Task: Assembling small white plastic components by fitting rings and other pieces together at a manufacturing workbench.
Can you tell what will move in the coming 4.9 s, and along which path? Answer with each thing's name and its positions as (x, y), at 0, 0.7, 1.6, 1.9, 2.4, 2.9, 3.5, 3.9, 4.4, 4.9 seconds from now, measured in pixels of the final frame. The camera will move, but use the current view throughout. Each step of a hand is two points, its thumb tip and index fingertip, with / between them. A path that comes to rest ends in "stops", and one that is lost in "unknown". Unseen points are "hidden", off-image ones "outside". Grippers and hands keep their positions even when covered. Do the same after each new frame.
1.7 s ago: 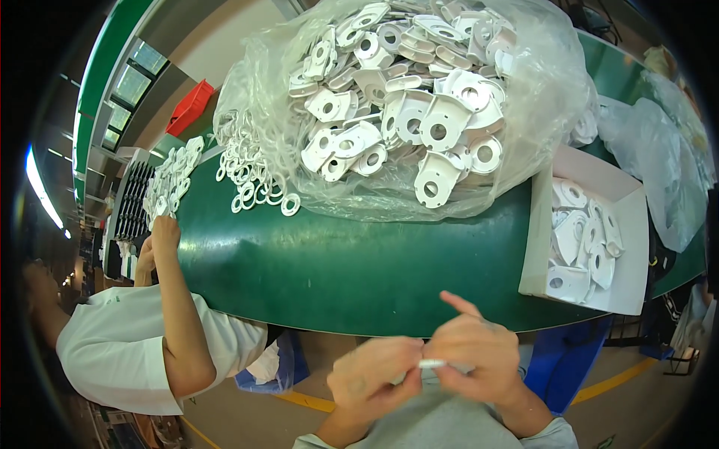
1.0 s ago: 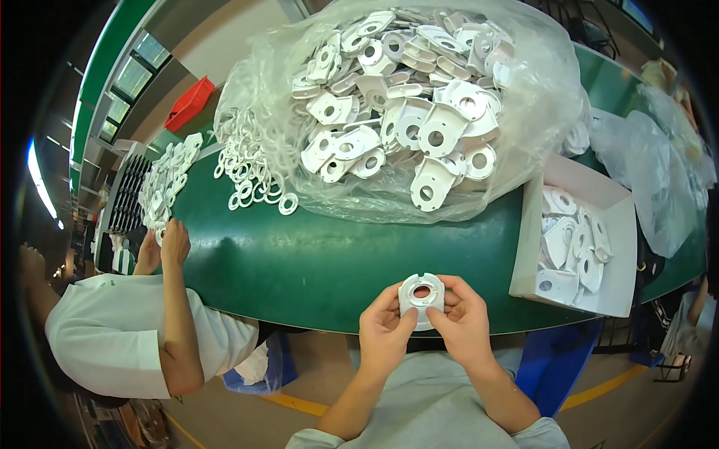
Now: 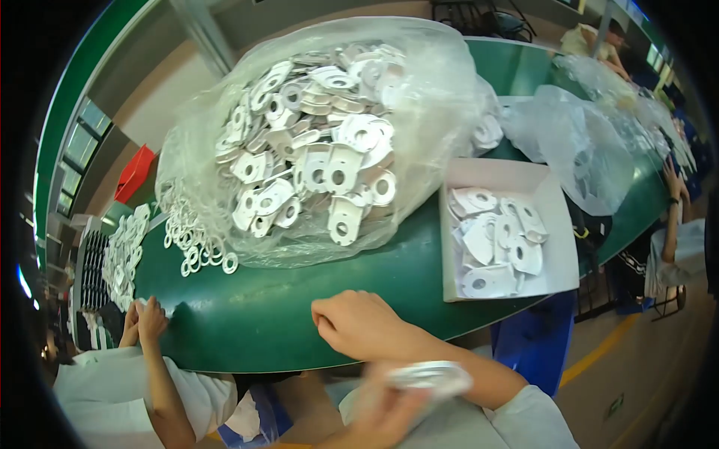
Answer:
white plastic plate with round hole: (429, 379) (396, 445) (512, 245) stops
white plastic plate with round hole: (346, 220) (346, 220) (336, 228) (313, 221) (333, 316) (349, 297) (371, 322) (351, 357) (359, 333) (363, 331)
small white plastic washer: hidden hidden hidden hidden hidden (597, 178) (371, 321) (362, 343) (366, 320) (370, 318)
left hand: (397, 394)/(385, 371) (374, 386)/(354, 367) (354, 245)/(331, 219) (305, 231)/(299, 218) (328, 319)/(321, 299) (339, 311)/(331, 295) (354, 317)/(368, 293) (354, 341)/(360, 330) (218, 250)/(215, 252) (202, 268)/(208, 265)
right hand: (326, 325)/(326, 327) outside/(375, 428) (545, 204)/(537, 204) (577, 155)/(577, 152) (526, 126)/(526, 115) (602, 173)/(595, 171) (388, 350)/(380, 334) (366, 353)/(350, 313) (370, 329)/(358, 316) (373, 326)/(361, 312)

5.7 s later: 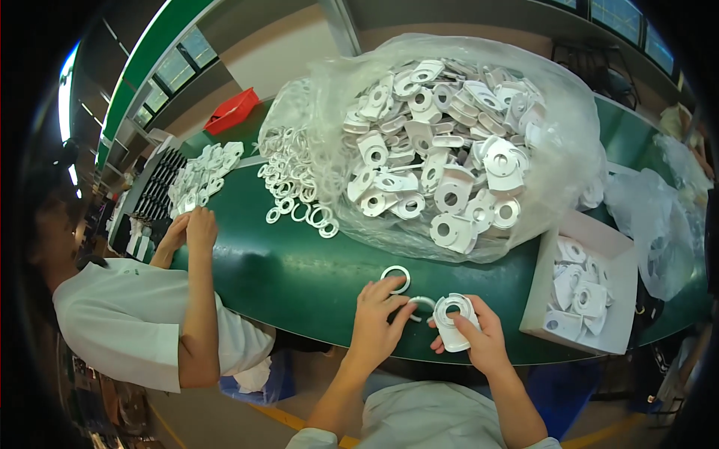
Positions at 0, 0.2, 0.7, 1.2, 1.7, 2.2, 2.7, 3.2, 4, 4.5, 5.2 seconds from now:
white plastic plate with round hole: (455, 321) (460, 321) (463, 319) (464, 314) (462, 313) (462, 319) (461, 326) (455, 329) (454, 328) (504, 305) (563, 273)
white plastic plate with round hole: (453, 232) (453, 232) (453, 232) (453, 232) (453, 232) (453, 232) (453, 232) (453, 232) (453, 232) (453, 232) (427, 293)
white C-shaped plastic ring: (420, 309) (419, 294) (381, 316) (431, 304) (459, 302) (458, 307) (458, 317) (454, 315) hidden hidden hidden
left hand: (407, 305)/(405, 299) (405, 298)/(406, 280) (376, 304)/(371, 295) (416, 299)/(417, 291) (442, 300)/(441, 296) (441, 303)/(440, 295) (438, 317)/(442, 305) (437, 315)/(442, 300) (437, 321)/(446, 298) (456, 259)/(442, 233) (422, 302)/(427, 267)
right hand: (455, 317)/(448, 303) (460, 317)/(453, 301) (464, 314)/(456, 299) (479, 304)/(457, 293) (469, 309)/(455, 293) (459, 324)/(463, 283) (457, 325)/(450, 305) (460, 317)/(445, 320) (480, 310)/(445, 321) (576, 307)/(594, 278) (622, 201)/(625, 196)

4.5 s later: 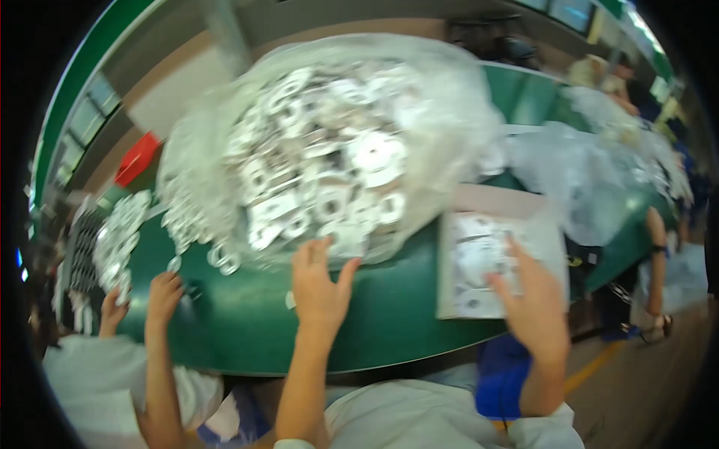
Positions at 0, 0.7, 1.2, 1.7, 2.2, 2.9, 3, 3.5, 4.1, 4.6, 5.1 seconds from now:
white plastic plate with round hole: (409, 300) (468, 250) stops
white plastic plate with round hole: (346, 239) (331, 305) (351, 321) (381, 329) (365, 347) (373, 333) stops
small white plastic washer: hidden hidden hidden (536, 285) (368, 336) (371, 321) stops
white C-shaped plastic ring: (292, 300) (292, 300) (292, 300) (292, 300) (292, 300) (311, 295) (306, 301) (360, 320) (370, 322) stops
left hand: (353, 263)/(333, 241) (329, 315)/(325, 280) (349, 331)/(334, 292) (382, 338)/(368, 302) (363, 345)/(352, 324) (309, 314)/(307, 305) (307, 309)/(305, 300) (348, 318)/(347, 303) (360, 323)/(358, 306) (349, 315)/(351, 303) (357, 315)/(357, 303)
right hand: (493, 281)/(507, 245) (530, 158)/(532, 152) (557, 166)/(556, 156) (534, 284)/(529, 270) (374, 332)/(363, 314) (384, 310)/(365, 311) (388, 306)/(365, 311) (382, 324)/(369, 311) (378, 341)/(369, 310) stops

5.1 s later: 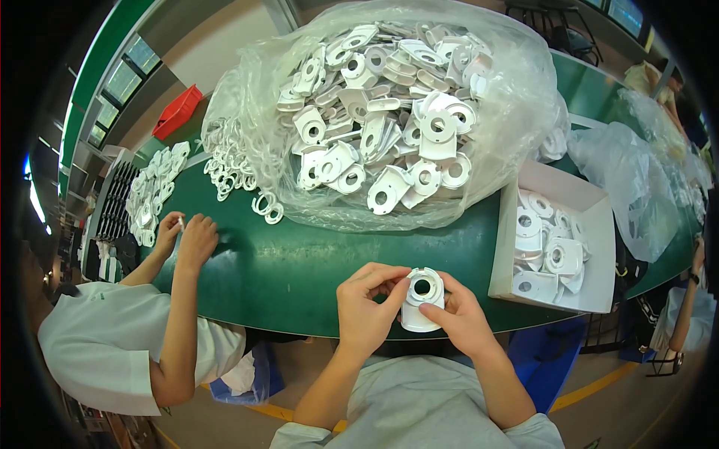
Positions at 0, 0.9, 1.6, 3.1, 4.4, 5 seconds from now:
white plastic plate with round hole: (422, 300) (429, 309) (426, 309) (560, 235) (560, 240) (562, 242)
tangled bunch of white plastic rings: hidden hidden hidden (240, 162) (196, 143) (246, 176)
left hand: (404, 281)/(406, 269) (409, 297)/(410, 284) (416, 307)/(416, 273) (243, 165)/(241, 155) (160, 120)/(162, 116) (210, 175)/(214, 166)
right hand: (421, 308)/(416, 275) (434, 299)/(418, 292) (449, 285)/(419, 299) (575, 254)/(574, 241) (583, 263)/(581, 248) (370, 293)/(377, 249)

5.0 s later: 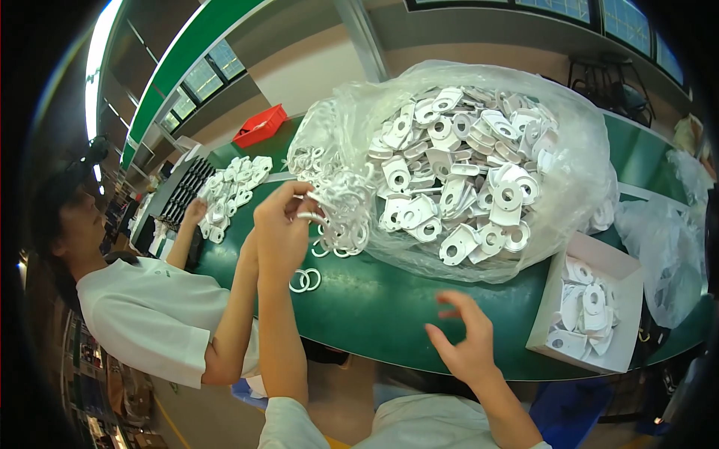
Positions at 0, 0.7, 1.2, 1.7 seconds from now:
tangled bunch of white plastic rings: (343, 210) (392, 255) (427, 301) (466, 304)
left hand: (310, 201)/(315, 194) (371, 265)/(369, 258) (408, 304)/(402, 293) (445, 303)/(442, 290)
right hand: (429, 329)/(443, 293) (388, 262)/(394, 218) (436, 311)/(445, 283) (487, 322)/(489, 286)

